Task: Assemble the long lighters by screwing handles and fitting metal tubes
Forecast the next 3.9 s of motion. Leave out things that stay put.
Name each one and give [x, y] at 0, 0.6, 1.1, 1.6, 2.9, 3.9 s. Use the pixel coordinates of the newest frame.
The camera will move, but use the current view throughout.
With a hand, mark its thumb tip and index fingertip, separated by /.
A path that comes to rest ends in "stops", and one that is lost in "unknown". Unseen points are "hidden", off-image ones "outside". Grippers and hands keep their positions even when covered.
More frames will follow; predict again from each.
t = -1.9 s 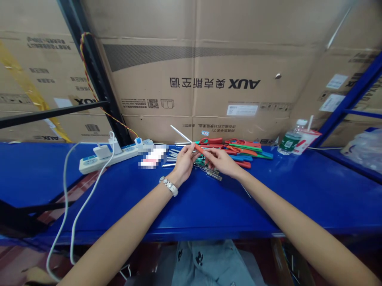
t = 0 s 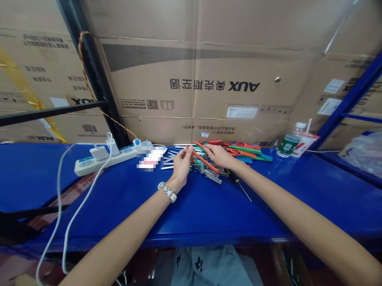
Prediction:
orange long lighter: [206, 162] [201, 159] [202, 159] [202, 159] [205, 151] [237, 137]
left hand: [194, 145]/[195, 151] [191, 143]/[191, 148] [191, 143]/[192, 147] [191, 144]/[194, 146] [195, 143]/[195, 147] [234, 140]/[229, 138]
right hand: [203, 148]/[202, 154] [201, 153]/[199, 149] [200, 147]/[200, 150] [194, 152]/[197, 150] [200, 145]/[200, 148] [243, 141]/[238, 137]

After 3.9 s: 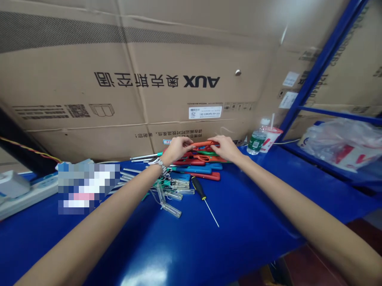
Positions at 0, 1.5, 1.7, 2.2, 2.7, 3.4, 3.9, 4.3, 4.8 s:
orange long lighter: [203, 145] [209, 156] stops
blue long lighter: [194, 169] [165, 232] [162, 225] [159, 217] [165, 217] [153, 223] [152, 226] [153, 226] [141, 240]
black and yellow screwdriver: [203, 197] hidden hidden [200, 190] [208, 187] [178, 181] [175, 182] stops
left hand: [199, 149]/[194, 146] [152, 234]/[157, 230] [153, 230]/[157, 225] [157, 222]/[156, 213] [183, 218]/[180, 207] [177, 222]/[173, 210] [177, 223]/[175, 211] [175, 223]/[174, 209] [180, 180]/[181, 173]
right hand: [212, 146]/[206, 142] [173, 232]/[176, 219] [172, 226]/[176, 214] [187, 196]/[188, 191] [202, 190]/[207, 188] [164, 191]/[175, 184] [155, 193]/[175, 186] [163, 200]/[168, 193] [161, 199]/[166, 193]

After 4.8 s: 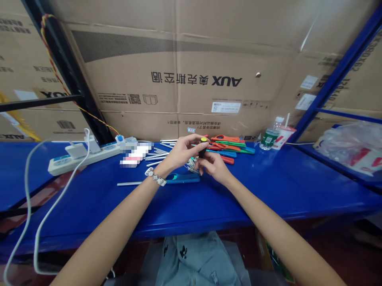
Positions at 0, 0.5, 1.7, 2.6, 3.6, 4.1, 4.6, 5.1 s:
left hand: [209, 145]/[208, 144] [207, 149]/[209, 147] [211, 150]/[201, 144] [210, 149]/[200, 146] [208, 150]/[197, 144] [206, 147]/[198, 141] [206, 147]/[202, 138] [207, 146]/[204, 143]

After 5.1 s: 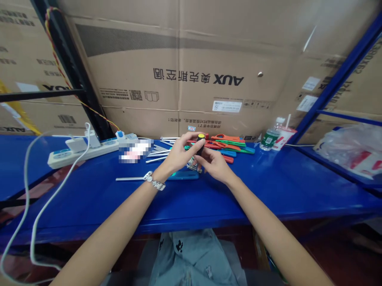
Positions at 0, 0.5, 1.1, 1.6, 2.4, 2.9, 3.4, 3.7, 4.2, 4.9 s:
blue long lighter: [181, 176] [181, 176] [181, 176] [188, 175] [180, 154] [190, 163] [191, 164] [201, 156] [203, 143] [195, 171]
black and yellow screwdriver: [200, 148] [201, 146] [209, 144] [219, 170] [214, 165] stops
green plastic collar: hidden hidden hidden hidden [166, 170] [197, 188] [197, 187] [202, 175] [192, 146] [182, 149]
left hand: [207, 143]/[204, 140] [205, 141]/[205, 140] [196, 163]/[196, 164] [198, 169]/[197, 173] [199, 133]/[195, 139] [187, 145]/[185, 151] [185, 142]/[181, 152] [182, 150]/[181, 154] [185, 154]/[187, 149] [185, 140]/[179, 149]
right hand: [193, 157]/[195, 159] [193, 154]/[194, 155] [203, 146]/[203, 150] [216, 169]/[223, 174] [194, 133]/[196, 137] [188, 140]/[190, 146] [190, 140]/[192, 146] [206, 135]/[204, 142] [215, 138]/[218, 139] [178, 151]/[180, 158]

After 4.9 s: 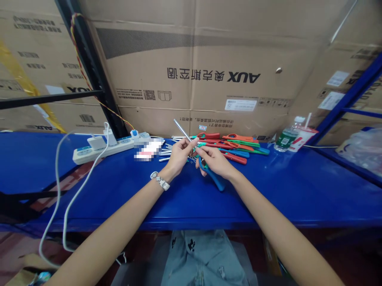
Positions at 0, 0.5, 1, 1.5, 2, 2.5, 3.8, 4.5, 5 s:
blue long lighter: [211, 172] [214, 175] [214, 173] [213, 175] [214, 178] [215, 177] [202, 147] stops
green plastic collar: [196, 149] [196, 146] [198, 146] [182, 131] [177, 134] [179, 131] hidden hidden hidden
left hand: [200, 140]/[192, 148] [198, 139]/[198, 147] [200, 142]/[201, 147] [179, 120]/[183, 128] [178, 128]/[176, 134] [180, 126]/[178, 131] [193, 139]/[191, 143] [192, 140]/[191, 143] [189, 140]/[189, 143]
right hand: [192, 151]/[194, 157] [195, 147]/[194, 155] [198, 144]/[198, 155] [194, 148]/[197, 159] [193, 150]/[197, 161] [196, 151]/[199, 161] [195, 147]/[190, 141] [194, 143]/[200, 148] [192, 144]/[197, 149]

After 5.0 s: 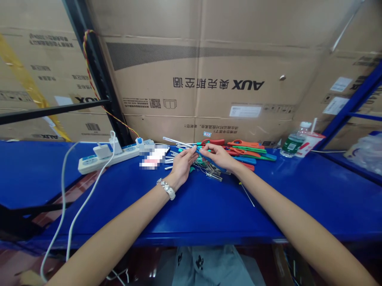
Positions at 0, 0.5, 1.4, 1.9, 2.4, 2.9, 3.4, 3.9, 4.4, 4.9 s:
blue long lighter: [208, 155] [208, 159] [205, 160] [196, 162] [188, 161] [207, 142] [212, 138] [225, 138] [237, 135] [242, 137]
left hand: [196, 147]/[196, 150] [196, 148]/[195, 149] [188, 140]/[187, 152] [178, 135]/[183, 145] [187, 128]/[181, 138] [204, 155]/[205, 149] [212, 145]/[207, 145] [221, 119]/[219, 130] [232, 135]/[231, 134] [211, 152]/[213, 150]
right hand: [199, 151]/[204, 156] [200, 143]/[205, 147] [202, 151]/[197, 146] [202, 148]/[198, 147] [202, 148]/[196, 144] [202, 142]/[198, 145] [210, 141]/[211, 140] [222, 146]/[219, 134] [243, 141]/[236, 136] [222, 152]/[220, 150]

